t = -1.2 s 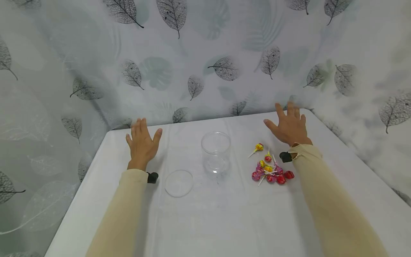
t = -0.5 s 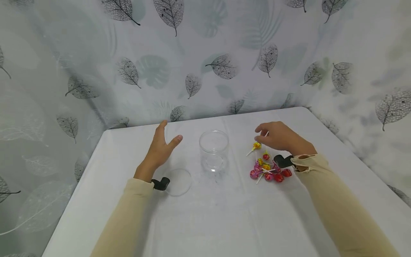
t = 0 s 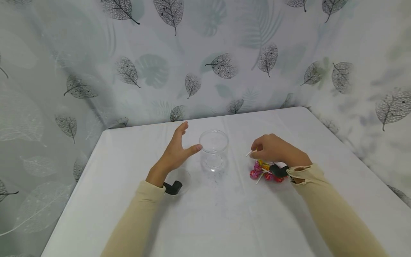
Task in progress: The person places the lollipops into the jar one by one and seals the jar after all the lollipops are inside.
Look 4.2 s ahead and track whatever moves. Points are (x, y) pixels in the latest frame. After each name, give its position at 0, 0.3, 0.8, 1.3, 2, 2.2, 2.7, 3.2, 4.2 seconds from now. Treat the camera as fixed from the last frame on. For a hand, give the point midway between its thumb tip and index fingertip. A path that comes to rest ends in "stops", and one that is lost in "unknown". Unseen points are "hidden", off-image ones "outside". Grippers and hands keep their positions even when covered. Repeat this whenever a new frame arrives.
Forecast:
pink lollipop: (258, 166) (258, 166) (258, 166) (256, 166) (250, 159) (249, 156) (248, 149) (248, 146) (244, 139)
left hand: (195, 134) (205, 138) (212, 140) (215, 142) stops
right hand: (253, 155) (254, 158) (256, 159) (257, 159) (256, 153) (257, 150) (256, 142) (256, 140) (255, 133)

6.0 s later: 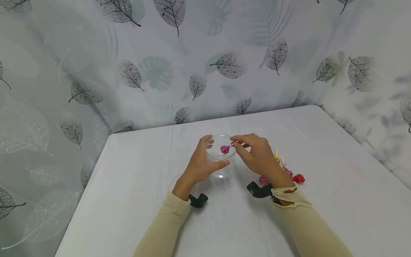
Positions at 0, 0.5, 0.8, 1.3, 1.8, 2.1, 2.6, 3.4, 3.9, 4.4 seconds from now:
pink lollipop: (225, 149) (223, 152) (226, 155) (226, 157) (221, 169) stops
pink lollipop: (288, 173) (288, 173) (288, 173) (288, 173) hidden hidden hidden hidden (287, 164) (286, 159)
right hand: (235, 141) (231, 145) (229, 147) (228, 148) (256, 133) (271, 139) (285, 155) (282, 163) (287, 155) (289, 147)

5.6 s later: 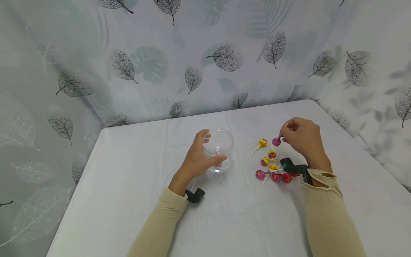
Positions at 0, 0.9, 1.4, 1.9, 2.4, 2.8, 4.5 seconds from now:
pink lollipop: (277, 141) (271, 136) (265, 132) (257, 130) (247, 131) (241, 133) (229, 141)
right hand: (286, 129) (281, 125) (277, 122) (269, 121) (261, 123) (255, 125) (238, 135)

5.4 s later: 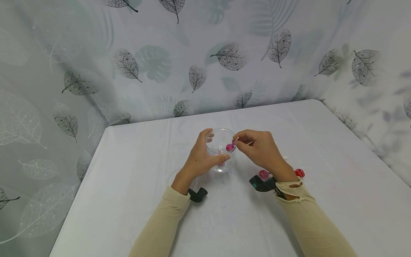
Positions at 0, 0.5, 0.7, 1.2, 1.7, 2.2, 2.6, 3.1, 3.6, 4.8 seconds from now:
pink lollipop: (231, 148) (227, 159) stops
yellow lollipop: (269, 161) (269, 161) (269, 161) (269, 161) (269, 161) (269, 160) (268, 155) (268, 152) (269, 143) (268, 133)
right hand: (237, 141) (240, 138) (249, 131) (273, 126) (283, 148) (285, 161) (284, 161) (281, 148) (280, 136) (279, 126)

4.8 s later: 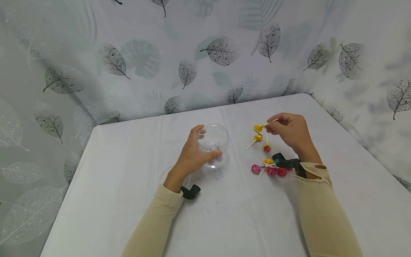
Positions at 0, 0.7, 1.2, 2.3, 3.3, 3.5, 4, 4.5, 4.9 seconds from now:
yellow lollipop: (258, 128) (255, 127) (252, 126) (245, 125) (237, 127) (234, 128) (227, 132) (222, 136) (221, 140)
right hand: (270, 122) (268, 120) (264, 120) (258, 120) (250, 123) (247, 124) (241, 128) (234, 133) (232, 135)

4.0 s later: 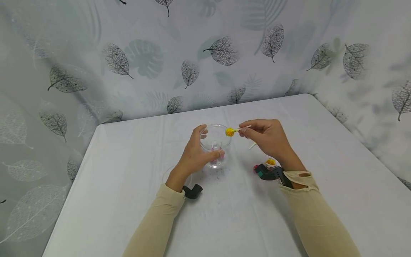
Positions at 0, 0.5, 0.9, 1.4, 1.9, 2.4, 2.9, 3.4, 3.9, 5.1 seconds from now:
yellow lollipop: (230, 132) (224, 136) (223, 140) (224, 158) stops
yellow and red lollipop: (269, 149) (269, 149) (269, 149) (269, 149) (269, 149) (269, 149) (269, 149) (269, 150) (271, 148) (260, 138)
right hand: (243, 128) (237, 133) (234, 136) (237, 128) (245, 123) (262, 124) (268, 140) (272, 143) (273, 141) (268, 132)

